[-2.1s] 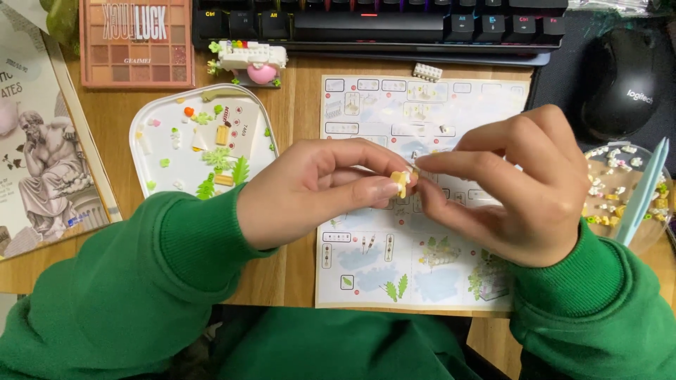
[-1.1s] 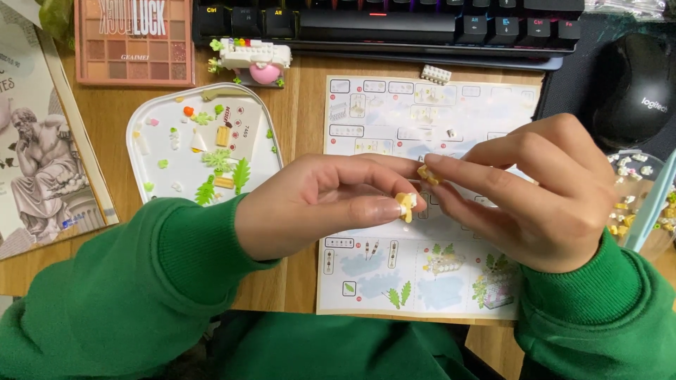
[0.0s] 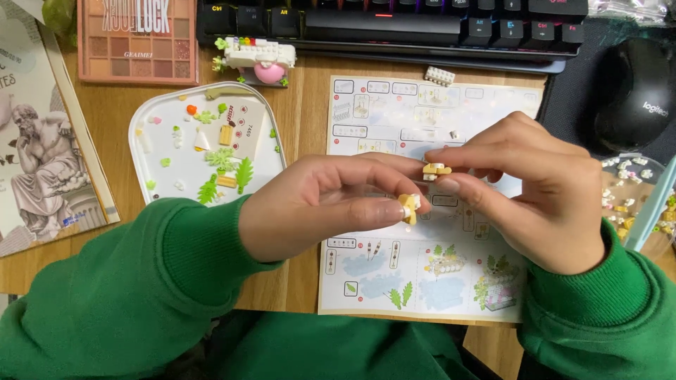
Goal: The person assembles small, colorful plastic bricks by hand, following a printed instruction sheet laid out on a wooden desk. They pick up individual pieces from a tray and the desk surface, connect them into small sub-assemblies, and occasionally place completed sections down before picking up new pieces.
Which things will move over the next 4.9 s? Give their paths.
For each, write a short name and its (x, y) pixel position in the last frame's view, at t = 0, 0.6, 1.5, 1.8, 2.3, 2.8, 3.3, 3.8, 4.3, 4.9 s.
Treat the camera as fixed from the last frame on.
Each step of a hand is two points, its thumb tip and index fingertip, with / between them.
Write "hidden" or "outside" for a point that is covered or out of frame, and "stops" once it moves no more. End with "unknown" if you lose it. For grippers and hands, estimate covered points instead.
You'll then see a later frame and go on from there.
yellow and white brick piece with round tile: (435, 171) (428, 180) (426, 188) (428, 195) (426, 199) (430, 182) (431, 183) (431, 188) (434, 201) (431, 290)
yellow and white brick piece with round tile: (410, 204) (407, 191) (406, 189) (405, 185) (393, 183) (376, 168) (376, 161) hidden hidden hidden
yellow and white brick piece with square top: (411, 216) (409, 204) (408, 199) (407, 198) (402, 200) (402, 200) (402, 200) (403, 206) (404, 212) (389, 207)
left hand: (397, 213)/(419, 204) (394, 201)/(417, 191) (395, 197)/(421, 185) (394, 195)/(419, 188) (388, 191)/(394, 177) (371, 168)/(367, 163) (372, 165)/(368, 155) (395, 202)/(398, 193) (396, 204)/(392, 201) (379, 207)/(378, 199)
right hand: (439, 180)/(438, 153) (446, 179)/(441, 162) (423, 192)/(428, 179) (432, 201)/(444, 183) (435, 206)/(442, 192) (441, 188)/(444, 179) (444, 187)/(444, 180) (444, 194)/(444, 183) (447, 210)/(450, 200) (445, 290)/(437, 289)

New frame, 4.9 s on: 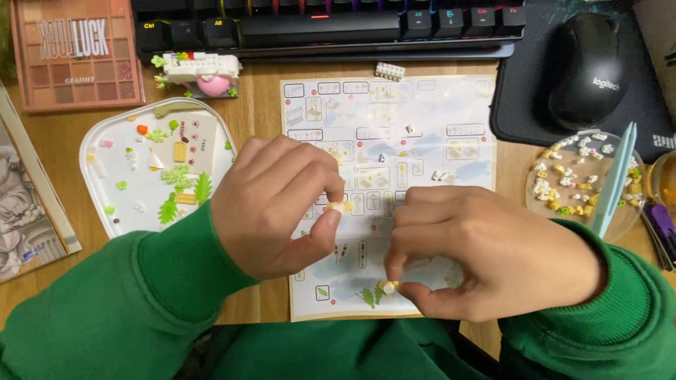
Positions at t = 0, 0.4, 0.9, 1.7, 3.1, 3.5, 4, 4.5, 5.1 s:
yellow and white brick piece with round tile: (389, 286) (389, 281) (385, 258) (381, 225) (382, 223) (382, 224) (383, 223) (383, 221) (379, 200)
yellow and white brick piece with square top: (340, 207) (351, 195) (355, 189) (359, 189) stops
left hand: (330, 208)/(329, 200) (345, 191)/(339, 189) (355, 195)/(346, 181) stops
right hand: (402, 284)/(395, 284) (406, 280)/(397, 280) (398, 265)/(396, 259) (393, 232)/(394, 223) (395, 231)/(394, 216) (394, 230)/(394, 216) (396, 232)/(395, 217) (397, 228)/(394, 214) (389, 203)/(392, 197)

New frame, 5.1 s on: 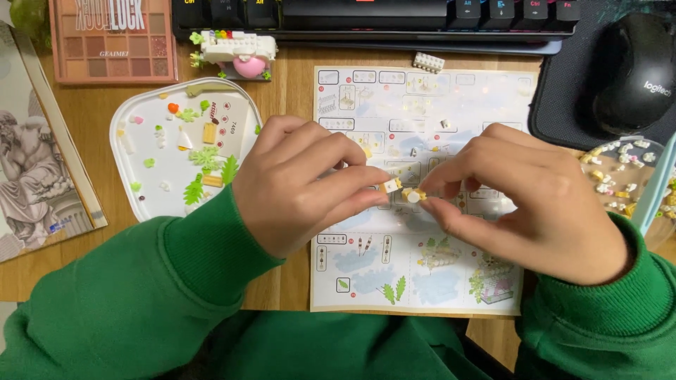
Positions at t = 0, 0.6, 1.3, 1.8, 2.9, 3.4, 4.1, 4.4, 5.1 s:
yellow and white brick piece with round tile: (413, 195) (411, 186) (399, 190) (396, 190) (386, 198) (386, 201) (387, 202) stops
left hand: (386, 190)/(378, 176) (387, 184)/(375, 165) (389, 190)/(376, 169) (397, 203)/(372, 172) (379, 195)/(368, 179) (375, 192)/(370, 179) (381, 198)/(371, 178) (381, 197)/(374, 179) (387, 206)/(377, 180)
right hand: (424, 199)/(428, 193) (419, 190)/(427, 184) (412, 189)/(412, 178) (408, 195)/(408, 179) (398, 205)/(395, 178) (397, 209)/(398, 180) (399, 211)/(400, 181) (398, 212)/(399, 180) (398, 213)/(405, 183)

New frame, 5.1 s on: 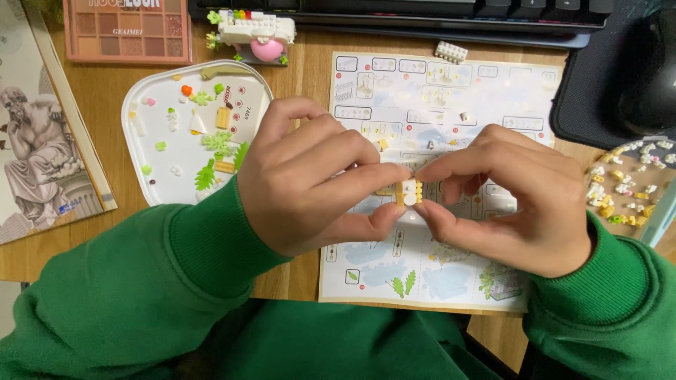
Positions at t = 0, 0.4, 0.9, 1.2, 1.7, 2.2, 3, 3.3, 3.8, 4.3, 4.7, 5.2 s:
yellow and white brick piece with round tile: (409, 197) (408, 197) (407, 198) (402, 189) (372, 139) (373, 139) (373, 141) (373, 142) (375, 143) (377, 147) (379, 152) (378, 153)
yellow and white brick piece with square top: (409, 187) (408, 187) (407, 187) (402, 179) (369, 127) (369, 129) (370, 131) (370, 132) (371, 134) (374, 137) (376, 142) (375, 144)
yellow and white brick piece with square top: (384, 192) (384, 192) (384, 192) (384, 192) (384, 192) (384, 192) (399, 175) (395, 181) (404, 185) (400, 194) stops
left hand: (406, 199)/(396, 171) (404, 197)/(394, 170) (402, 196)/(396, 171) (396, 186)/(389, 165) (364, 131)/(356, 124) (365, 133)/(353, 123) (366, 137)/(354, 126) (369, 137)/(354, 126) (366, 137)/(354, 128) (371, 144)/(359, 130) (373, 147)/(361, 135) (371, 148)/(361, 139)
right hand: (416, 207)/(424, 176) (413, 205)/(424, 177) (413, 208)/(423, 177) (419, 201)/(427, 167) (454, 152)/(459, 144) (405, 202)/(404, 177) (408, 176)/(427, 171) (409, 190)/(417, 169) (405, 193)/(404, 175) (413, 195)/(411, 177) (405, 203)/(402, 178) (405, 202)/(405, 183)

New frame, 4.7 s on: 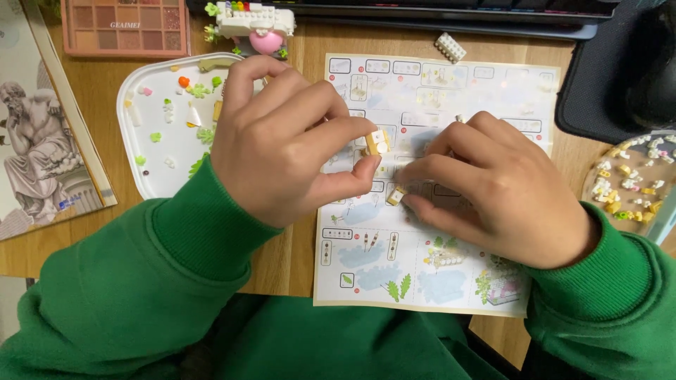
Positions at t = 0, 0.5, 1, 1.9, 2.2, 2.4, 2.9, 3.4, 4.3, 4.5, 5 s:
yellow and white brick piece with round tile: (379, 147) (379, 149) (390, 165) (393, 168) (398, 161) (404, 160) (412, 171) (411, 166) (415, 175) (409, 191) (408, 191)
yellow and white brick piece with square top: (376, 137) (375, 139) (386, 154) (389, 157) (392, 153) (395, 157) (401, 174) (401, 171) (407, 174) (406, 177) (401, 185)
yellow and white brick piece with square top: (395, 196) (397, 193) (401, 178) (403, 178) (421, 171) (442, 166) (451, 160) (453, 161) (448, 161) (424, 187) (421, 204)
left hand: (374, 142)/(361, 130) (371, 143)/(361, 134) (379, 155)/(369, 149) (383, 155)/(372, 152) (395, 174)/(387, 153) (390, 173)/(395, 165) (394, 166)/(410, 199) (392, 158)/(416, 191) (401, 177)/(409, 199) (405, 198)/(409, 209) (402, 205)/(397, 206)
right hand: (406, 199)/(403, 174) (405, 199)/(406, 179) (409, 179)/(417, 163) (411, 177)/(413, 161) (429, 179)/(426, 162) (453, 168)/(440, 162) (469, 163)/(446, 162) (468, 163)/(448, 162) (461, 162)/(449, 159) (433, 187)/(430, 178) (423, 205)/(428, 194)

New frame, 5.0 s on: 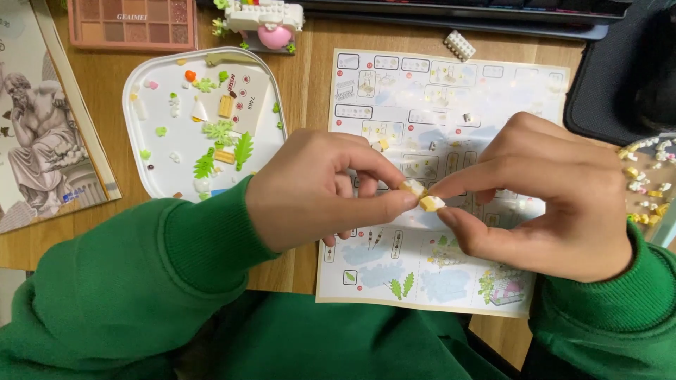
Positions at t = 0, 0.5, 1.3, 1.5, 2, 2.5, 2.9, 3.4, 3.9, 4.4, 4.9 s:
yellow and white brick piece with round tile: (415, 189) (414, 186) (417, 187) (417, 188) (416, 189) (412, 190) (408, 199) (411, 201) (416, 211) (439, 188) (479, 131)
yellow and white brick piece with square top: (409, 184) (408, 182) (410, 182) (410, 183) (408, 182) (405, 181) (401, 191) (405, 192) (412, 201) (439, 178) (482, 120)
yellow and white brick piece with square top: (431, 203) (429, 198) (427, 195) (427, 195) (423, 195) (420, 197) (414, 207) (415, 211) (418, 221) (439, 200) (477, 141)
left hand: (410, 203)/(403, 204) (408, 197)/(402, 197) (411, 197)/(401, 201) (412, 197)/(404, 201) (410, 199)/(406, 202) (406, 203)/(402, 198) (403, 211)/(400, 202) (401, 217)/(401, 200) (404, 224)/(404, 207) (392, 197)/(414, 183) (332, 234)/(392, 202)
right hand: (431, 204)/(436, 193) (432, 199)/(433, 184) (430, 195)/(429, 176) (429, 195)/(432, 176) (429, 193)/(429, 178) (424, 201)/(426, 178) (420, 217)/(411, 184) (418, 224)/(407, 180) (416, 228)/(418, 194) (433, 203)/(447, 173) (479, 139)/(499, 122)

